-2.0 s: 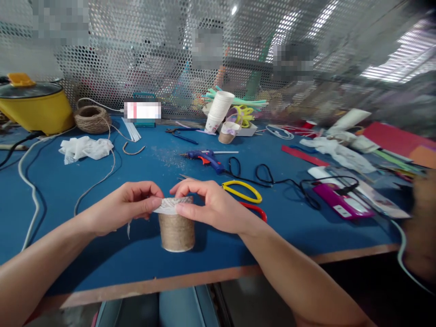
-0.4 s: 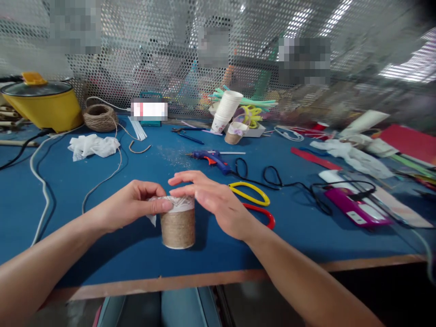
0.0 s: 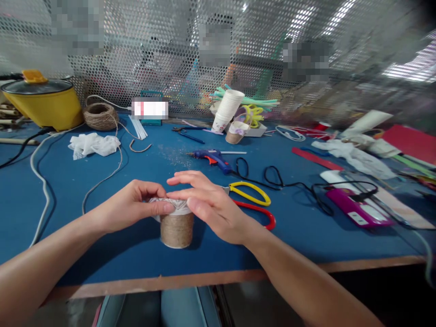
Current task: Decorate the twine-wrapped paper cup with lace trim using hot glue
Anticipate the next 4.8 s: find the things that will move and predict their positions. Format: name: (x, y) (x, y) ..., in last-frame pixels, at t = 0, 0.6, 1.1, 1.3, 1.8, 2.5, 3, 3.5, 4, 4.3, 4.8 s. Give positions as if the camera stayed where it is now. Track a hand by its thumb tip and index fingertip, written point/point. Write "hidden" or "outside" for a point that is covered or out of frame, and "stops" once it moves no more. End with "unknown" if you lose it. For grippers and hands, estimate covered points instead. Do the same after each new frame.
twine-wrapped paper cup: (176, 224) (177, 216) (178, 216) (177, 218) (177, 214) (177, 217) (178, 222) (179, 219) (178, 219) (178, 223) (178, 227)
left hand: (175, 206)/(167, 213) (176, 204)/(165, 209) (176, 202)/(165, 208) (174, 200)/(163, 207) (173, 205)/(165, 212) (175, 207)/(166, 211) (176, 203)/(165, 207) (175, 200)/(162, 204) (175, 199)/(162, 203) (180, 208)/(168, 208) (181, 211)/(171, 214)
right hand: (189, 199)/(165, 198) (199, 182)/(171, 189) (199, 181)/(174, 182) (196, 187)/(176, 194) (182, 199)/(185, 209) (177, 203)/(179, 211) (184, 188)/(180, 192) (197, 172)/(184, 177) (185, 187)/(185, 199) (179, 195)/(185, 206) (175, 198)/(186, 211)

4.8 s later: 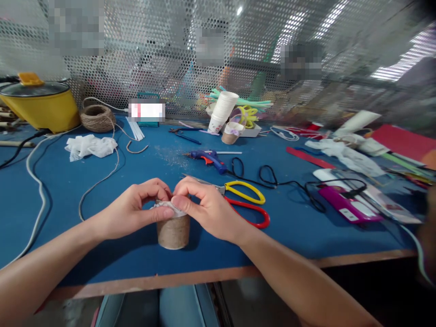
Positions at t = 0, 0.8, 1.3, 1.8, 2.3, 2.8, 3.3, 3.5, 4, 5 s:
twine-wrapped paper cup: (173, 224) (176, 225) (175, 227) (174, 222) (170, 216) (172, 196) (181, 200) (182, 204) (179, 211) (178, 217)
white lace strip: (171, 209) (174, 206) (174, 208) (173, 202) (171, 208) (168, 203) (174, 185) (173, 190) (170, 196) (171, 202)
left hand: (176, 209)/(166, 213) (173, 207)/(161, 212) (174, 210)/(162, 214) (169, 202)/(159, 209) (170, 207)/(163, 211) (166, 203)/(168, 199) (167, 195)/(163, 187) (160, 204)/(153, 200) (163, 199)/(157, 191) (161, 203)/(159, 194)
right hand: (170, 196)/(181, 209) (183, 187)/(183, 203) (175, 194)/(179, 208) (183, 192)/(178, 200) (176, 199)/(182, 204) (176, 202)/(182, 205) (186, 181)/(188, 187) (186, 184)/(189, 190) (184, 190)/(186, 195) (182, 196)/(184, 200)

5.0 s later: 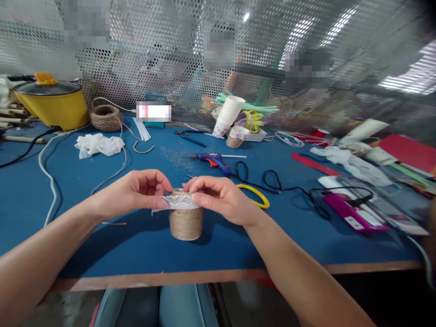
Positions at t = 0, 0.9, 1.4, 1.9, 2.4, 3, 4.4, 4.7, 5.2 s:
twine-wrapped paper cup: (186, 216) (183, 220) (184, 217) (185, 221) (180, 209) (179, 213) (179, 224) (146, 214) (164, 159)
white lace strip: (179, 202) (178, 208) (179, 203) (181, 205) (177, 200) (178, 204) (179, 202) (155, 184) (148, 157)
left hand: (170, 203)/(168, 194) (174, 205)/(173, 207) (171, 207)/(167, 199) (170, 204)/(169, 201) (175, 204)/(175, 198) (179, 206)/(174, 204) (161, 207)/(158, 203) (142, 195)/(151, 183) (151, 159)/(147, 164)
right hand: (190, 197)/(192, 200) (180, 210)/(183, 211) (194, 201)/(194, 204) (198, 201)/(197, 204) (180, 203)/(181, 207) (180, 203)/(184, 209) (212, 179)/(182, 191) (198, 167)/(192, 169) (190, 176)/(188, 173)

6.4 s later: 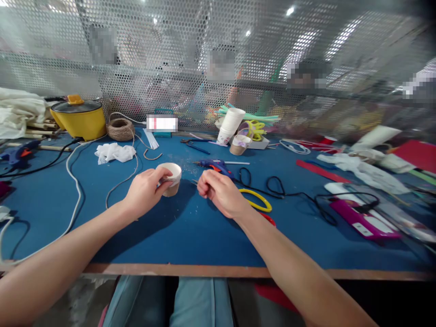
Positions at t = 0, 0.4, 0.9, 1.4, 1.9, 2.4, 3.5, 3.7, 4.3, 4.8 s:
twine-wrapped paper cup: (170, 180) (173, 183) (175, 184) (180, 188) (183, 194) (191, 192) (184, 206) (180, 218) (184, 215) (178, 196)
white lace strip: (172, 181) (176, 183) (177, 181) (180, 181) (182, 181) (183, 187) (199, 192) (198, 197) (198, 204) (191, 185)
left hand: (170, 182)/(170, 179) (171, 184)/(172, 182) (171, 181)/(171, 179) (175, 183)/(172, 181) (177, 183)/(172, 184) (183, 183)/(180, 192) (176, 202)/(175, 201) (170, 206)/(179, 212) (181, 209)/(177, 209) (176, 188)/(171, 185)
right hand: (200, 170)/(206, 186) (195, 178)/(198, 183) (196, 179)/(198, 180) (201, 175)/(209, 185) (207, 171)/(205, 177) (184, 192)/(184, 191) (206, 169)/(195, 170) (203, 180)/(184, 185) (192, 192)/(191, 188) (215, 168)/(216, 166)

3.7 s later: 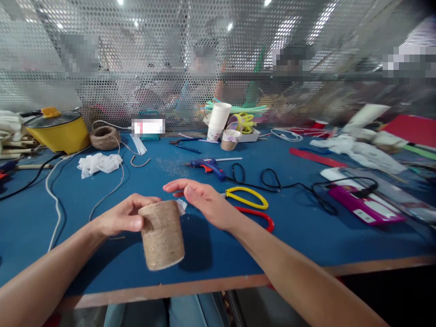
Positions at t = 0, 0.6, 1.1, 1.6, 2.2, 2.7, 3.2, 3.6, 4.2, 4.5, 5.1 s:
twine-wrapped paper cup: (162, 234) (169, 229) (161, 207) (161, 200) (156, 189) stops
white lace strip: (181, 206) (183, 214) (174, 193) (174, 187) (166, 174) (166, 174) (165, 174) (165, 174) (163, 169) stops
blue hot glue gun: (209, 165) (209, 165) (207, 165) (209, 148) (197, 195) (196, 196) (196, 194) (197, 194) (200, 190) (201, 190) (204, 193)
left hand: (146, 224)/(163, 225) (164, 223)/(161, 222) (156, 200)/(154, 195) (160, 189)/(159, 177) (154, 178)/(148, 170) (156, 180)/(149, 170) (156, 181)/(149, 170) (156, 181)/(149, 170) (153, 179)/(147, 168) stops
right hand: (183, 188)/(167, 194) (175, 202)/(174, 196) (205, 168)/(207, 165) (206, 161)/(207, 158) (183, 200)/(186, 200) (182, 202)/(187, 206) (181, 198)/(187, 204) (182, 195)/(184, 197) (184, 196)/(184, 198) (186, 195)/(185, 199) (188, 203)/(189, 198)

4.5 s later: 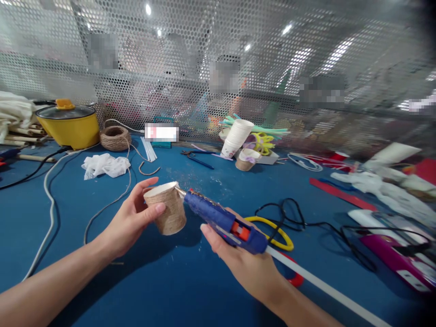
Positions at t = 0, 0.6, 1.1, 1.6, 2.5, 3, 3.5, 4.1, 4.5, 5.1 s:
twine-wrapped paper cup: (166, 208) (166, 208) (167, 210) (167, 210) (166, 210) (167, 210) (167, 210) (166, 207) (166, 206) (167, 199)
blue hot glue gun: (223, 223) (225, 226) (221, 232) (221, 231) (226, 226) (220, 232) (216, 234) (221, 228) (224, 211) (225, 184)
left hand: (167, 199)/(159, 181) (166, 201)/(159, 181) (168, 202)/(160, 182) (166, 201)/(160, 181) (163, 201)/(159, 181) (170, 202)/(160, 182) (170, 204)/(160, 183) (167, 200)/(159, 180) (162, 199)/(158, 180) (162, 191)/(160, 177)
right hand: (205, 227)/(202, 229) (205, 236)/(205, 227) (200, 232)/(206, 240) (201, 233)/(209, 240) (207, 225)/(206, 227) (198, 233)/(202, 236) (196, 237)/(194, 232) (201, 236)/(207, 229) (209, 223)/(203, 214) (218, 192)/(213, 199)

